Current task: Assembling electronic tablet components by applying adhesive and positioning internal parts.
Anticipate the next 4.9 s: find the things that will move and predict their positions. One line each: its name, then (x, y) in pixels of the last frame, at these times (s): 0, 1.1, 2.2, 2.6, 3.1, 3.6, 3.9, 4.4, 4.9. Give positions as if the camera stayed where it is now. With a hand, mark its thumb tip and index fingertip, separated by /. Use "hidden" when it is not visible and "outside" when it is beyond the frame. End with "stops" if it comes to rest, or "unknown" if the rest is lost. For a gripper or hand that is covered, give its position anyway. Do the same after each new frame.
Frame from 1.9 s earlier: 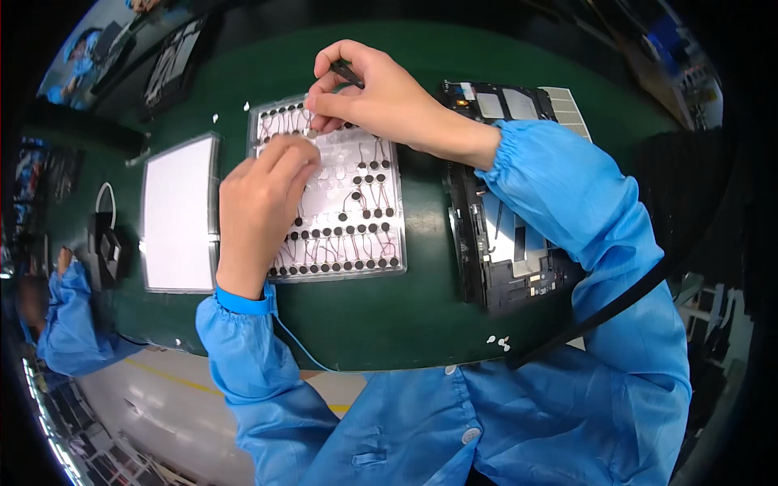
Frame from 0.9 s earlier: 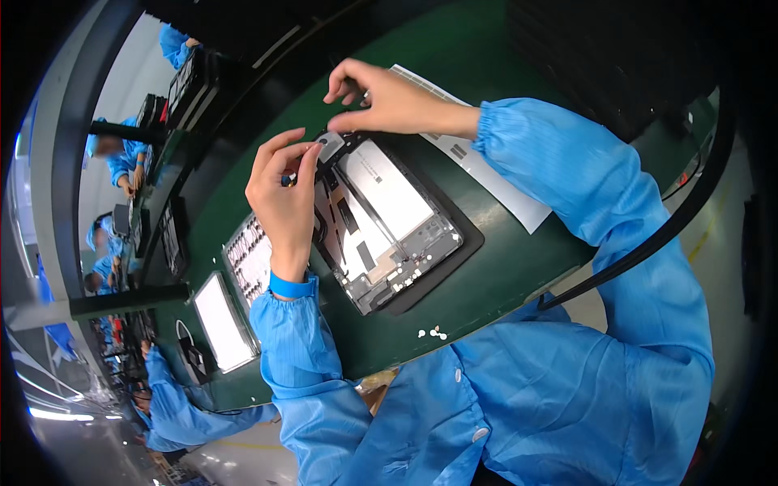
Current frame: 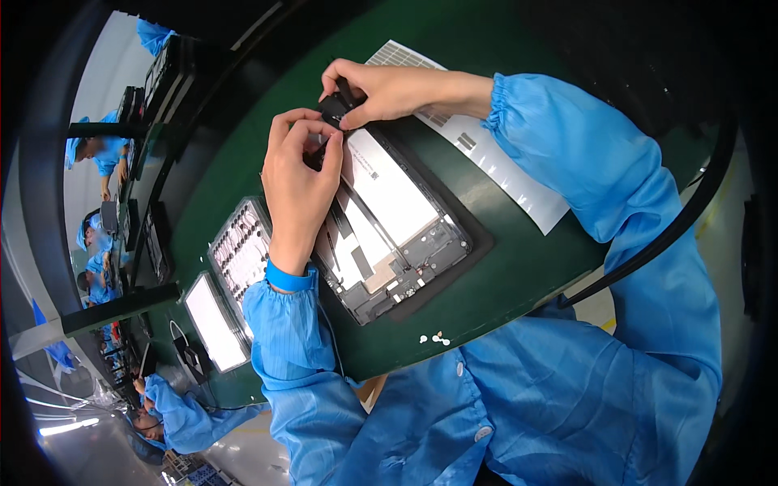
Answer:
black tweezers: (345, 92) hidden (480, 92) (334, 105) (311, 119) (493, 82) (490, 95) (375, 69) (354, 84)
open tablet on foam pad: (383, 219) (234, 109) (202, 169) stops
left hand: (341, 135)/(333, 133) (334, 218)/(307, 195) (464, 192)/(478, 153) (308, 214)/(275, 183) (311, 205)/(302, 177) (422, 196)/(428, 157) (478, 191)/(484, 155) (358, 180)/(353, 154) (332, 173)/(330, 155)
right hand: (345, 124)/(333, 95) (247, 60)/(252, 44) (472, 84)/(469, 93) (319, 105)/(330, 113) (296, 125)/(312, 126) (477, 73)/(476, 83) (480, 96)/(478, 98) (359, 69)/(368, 79) (339, 87)/(354, 94)

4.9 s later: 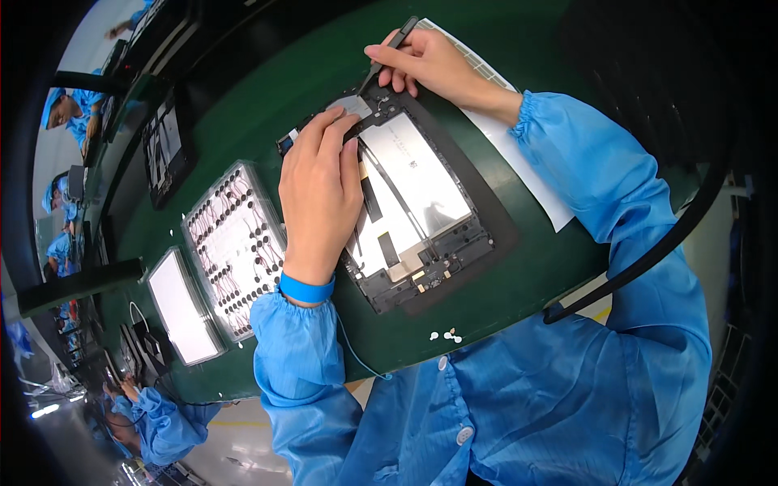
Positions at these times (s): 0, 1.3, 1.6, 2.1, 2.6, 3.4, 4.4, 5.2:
black tweezers: (387, 56) (218, 164) (216, 170) (219, 151) (289, 58) (385, 75) (476, 111) hidden
open tablet on foam pad: (395, 197) (395, 197) (395, 197) (395, 197) (395, 197) (395, 197) (379, 214) (113, 236)
small wired coin motor: hidden (219, 204) (220, 214) (215, 196) (268, 102) (374, 107) hidden hidden
left hand: (353, 143)/(354, 123) (221, 216)/(215, 211) (224, 222)/(216, 218) (229, 229)/(222, 225) (270, 123)/(254, 101) (379, 117)/(369, 115) (406, 217)/(326, 179) (414, 292)/(416, 268)
right hand: (372, 55)/(382, 67) (222, 198)/(208, 183) (214, 205)/(205, 186) (213, 192)/(210, 175) (257, 101)/(262, 90) (377, 109)/(368, 83) (456, 152)/(468, 115) (169, 99)/(154, 93)

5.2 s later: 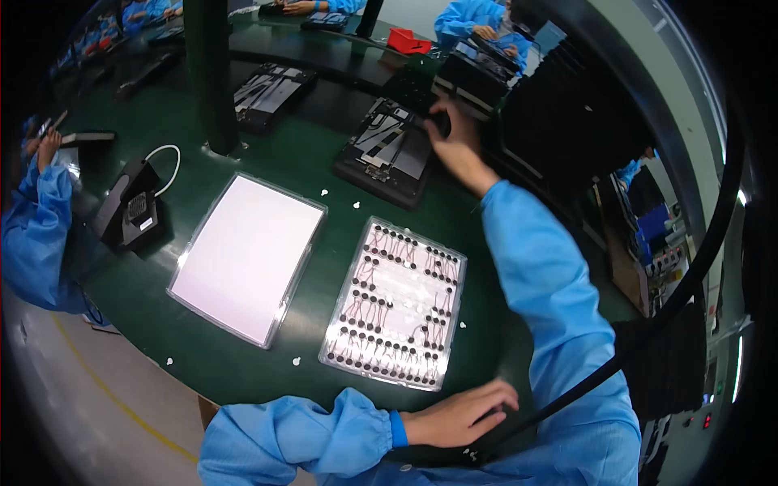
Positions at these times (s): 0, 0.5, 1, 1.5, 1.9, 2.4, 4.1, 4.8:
black tweezers: hidden hidden hidden hidden hidden hidden (582, 333) (566, 350)
stack of foam pads with tablets: (468, 83) (469, 94) (469, 85) (525, 122) (506, 438) (500, 383) (501, 392) (501, 392)
white sheet of adhesive strips: (564, 356) (564, 356) (564, 356) (564, 356) (564, 356) (564, 356) (564, 356) (552, 373)
left hand: (503, 415)/(514, 404) (501, 427)/(509, 418) (499, 420)/(502, 420) (496, 385)/(506, 390) (479, 366)/(519, 402) (369, 374)/(427, 384) (572, 375)/(566, 354) (551, 361)/(558, 333)
right hand: (430, 121)/(438, 106) (462, 99)/(442, 76) (467, 125)/(466, 89) (544, 178)/(589, 134) (624, 421)/(608, 351) (480, 126)/(487, 105) (578, 332)/(573, 325) (555, 352)/(565, 341)

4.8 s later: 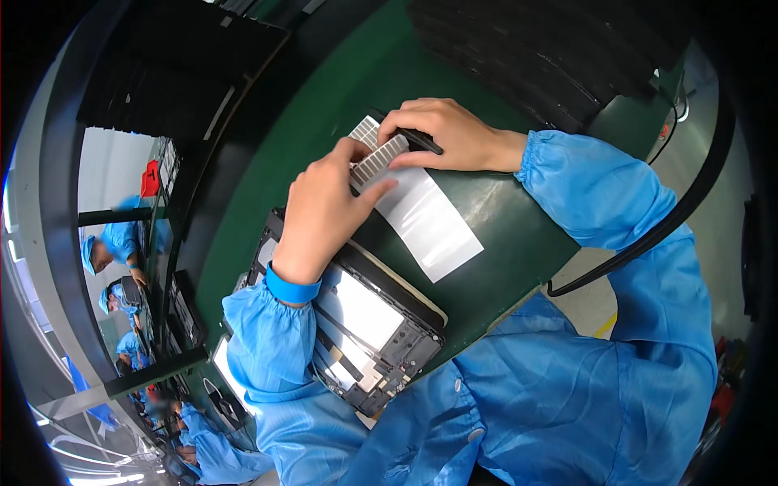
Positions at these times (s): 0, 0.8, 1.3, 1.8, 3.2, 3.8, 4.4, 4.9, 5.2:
black tweezers: (411, 136) (425, 123) (429, 85) (411, 136) (265, 177) (240, 203) (408, 118) (373, 94) (278, 171)
white sheet of adhesive strips: (411, 200) (393, 186) (390, 170) (410, 194) (403, 224) stops
left hand: (394, 191)/(364, 158) (350, 159)/(340, 150) (347, 142)/(307, 121) (395, 223)/(408, 179) (230, 282)/(220, 272) (271, 302)/(269, 284) (397, 221)/(395, 198) (293, 189)/(304, 182) (267, 258)/(261, 246)
right hand: (400, 162)/(390, 140) (391, 143)/(386, 130) (391, 126)/(400, 75) (419, 150)/(404, 130) (256, 186)/(267, 184) (234, 232)/(243, 220) (398, 125)/(398, 125) (357, 95)/(359, 104) (262, 177)/(280, 179)

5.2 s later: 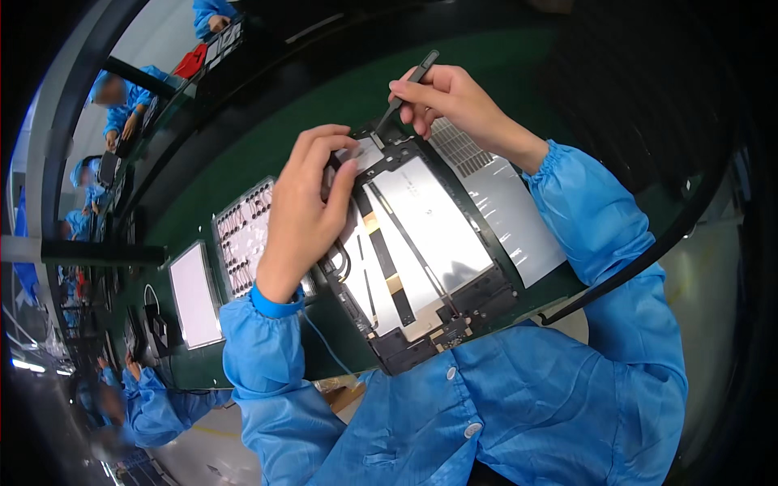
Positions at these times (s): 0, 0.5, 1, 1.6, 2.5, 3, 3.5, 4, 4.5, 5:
black tweezers: (406, 92) (398, 92) (262, 167) (234, 183) (199, 192) (201, 197) (203, 196) (227, 119) (430, 81) (412, 126)
small wired coin motor: hidden hidden hidden (234, 223) (218, 228) (220, 232) (215, 228) (206, 163) (384, 152) (390, 165)
left hand: (351, 160)/(352, 146) (364, 177)/(370, 155) (222, 240)/(221, 232) (232, 231)/(229, 226) (222, 235)/(218, 234) (222, 238)/(215, 235) (232, 245)/(225, 241) (211, 186)/(208, 177) (378, 155)/(370, 148) (392, 172)/(382, 166)
right hand: (395, 86)/(396, 101) (385, 96)/(384, 100) (264, 181)/(247, 180) (247, 199)/(236, 195) (203, 224)/(199, 210) (206, 227)/(202, 216) (210, 223)/(204, 212) (206, 164)/(212, 148) (398, 117)/(401, 94) (394, 161)/(384, 122)

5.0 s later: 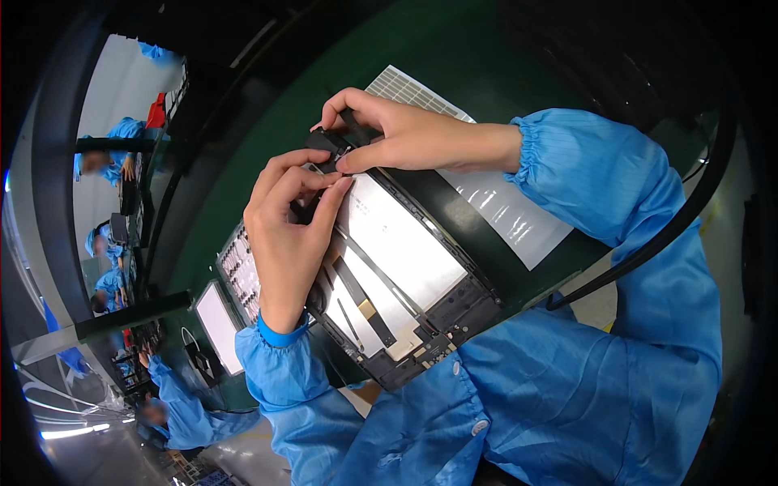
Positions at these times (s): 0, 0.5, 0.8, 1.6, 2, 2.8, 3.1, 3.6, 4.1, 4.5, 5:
black tweezers: (354, 124) (365, 123) (445, 173) (466, 94) (470, 74) (350, 107) (294, 168) (455, 47) (477, 96) (390, 74) (343, 113)
open tablet on foam pad: (389, 261) (389, 261) (371, 263) (209, 184) stops
left hand: (342, 183)/(331, 179) (342, 175)/(330, 172) (322, 279)/(279, 238) (306, 293)/(298, 275) (439, 186)/(440, 163) (271, 225)/(258, 210) (303, 243)/(286, 226) (310, 224)/(315, 204) (455, 184)/(452, 163) (307, 170)/(312, 165) (327, 206)/(324, 181)
right hand: (341, 169)/(327, 129) (358, 165)/(342, 125) (434, 215)/(432, 165) (239, 36)/(243, 45) (456, 70)/(458, 79) (324, 119)/(345, 127) (274, 182)/(300, 176) (424, 60)/(429, 69) (461, 102)/(467, 107) (360, 81)/(375, 96) (321, 125)/(342, 130)

